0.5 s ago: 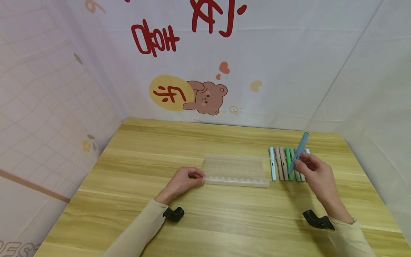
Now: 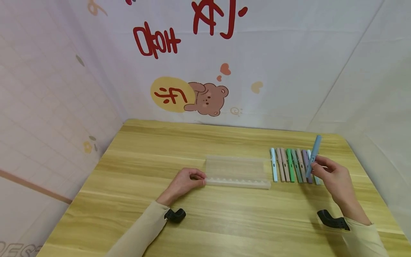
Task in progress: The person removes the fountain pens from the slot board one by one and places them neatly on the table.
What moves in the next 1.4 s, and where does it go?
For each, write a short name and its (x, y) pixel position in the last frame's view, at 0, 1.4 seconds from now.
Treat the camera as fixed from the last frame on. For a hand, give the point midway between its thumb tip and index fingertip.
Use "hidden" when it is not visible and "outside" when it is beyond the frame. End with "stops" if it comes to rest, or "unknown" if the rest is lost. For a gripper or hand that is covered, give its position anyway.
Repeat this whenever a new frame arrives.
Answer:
blue fountain pen: (313, 156) (321, 168)
right hand: (315, 161) (327, 172)

